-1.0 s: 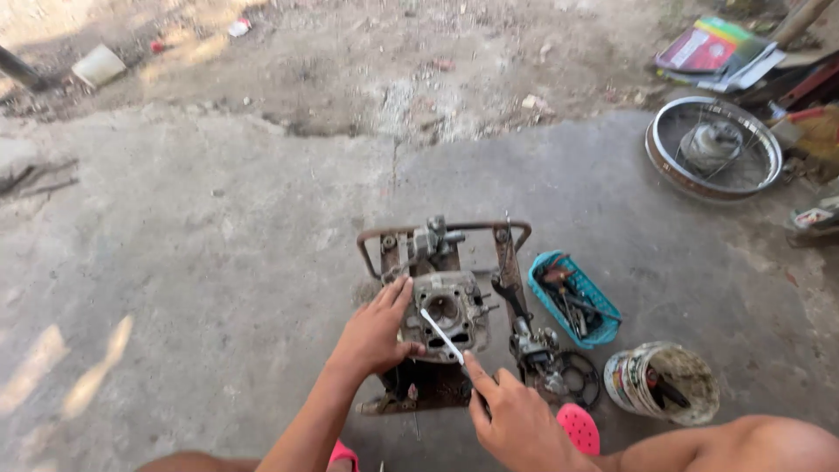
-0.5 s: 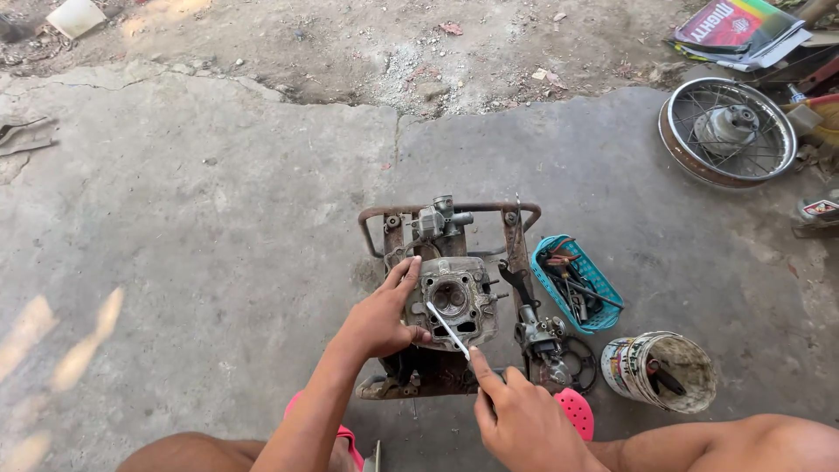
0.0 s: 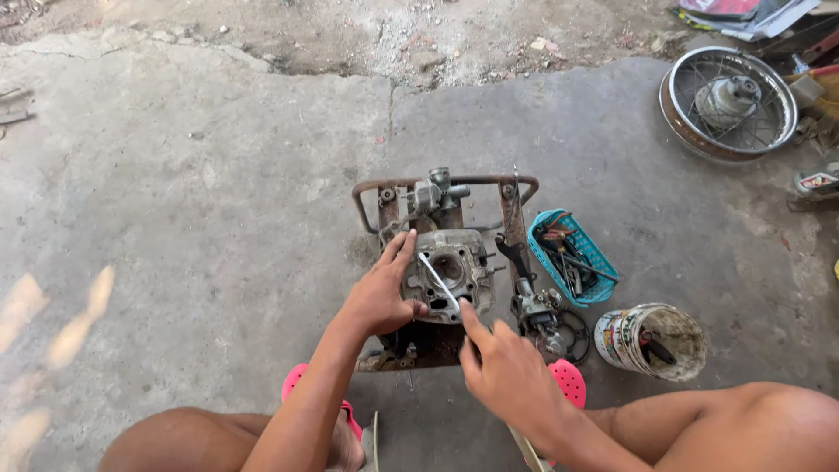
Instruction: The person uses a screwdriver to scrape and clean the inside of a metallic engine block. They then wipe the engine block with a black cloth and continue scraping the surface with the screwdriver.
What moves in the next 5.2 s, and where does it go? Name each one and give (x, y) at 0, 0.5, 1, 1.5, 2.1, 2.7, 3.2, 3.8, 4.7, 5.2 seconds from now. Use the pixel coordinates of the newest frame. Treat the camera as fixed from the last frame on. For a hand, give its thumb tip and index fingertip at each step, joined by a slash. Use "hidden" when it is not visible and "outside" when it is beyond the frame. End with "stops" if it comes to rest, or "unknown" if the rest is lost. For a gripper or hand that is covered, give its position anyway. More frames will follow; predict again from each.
flathead screwdriver: (451, 298) (454, 313) (450, 296) (451, 301) (447, 290) (447, 282) (449, 315) (456, 317) (460, 319) (456, 310)
left hand: (418, 310)/(412, 231) (419, 312)/(410, 231) (421, 304)/(410, 226) (422, 307)/(411, 227) (429, 300)/(411, 225) (430, 297)/(411, 222) (420, 297)/(411, 220) (419, 295)/(408, 219) (426, 303)/(412, 224) (436, 300)/(416, 223)
right hand: (468, 347)/(465, 302) (474, 363)/(466, 317) (468, 346)/(463, 302) (470, 355)/(466, 306) (464, 335)/(455, 296) (464, 327)/(458, 287) (466, 368)/(465, 319) (475, 369)/(471, 320) (478, 376)/(474, 323) (479, 361)/(465, 318)

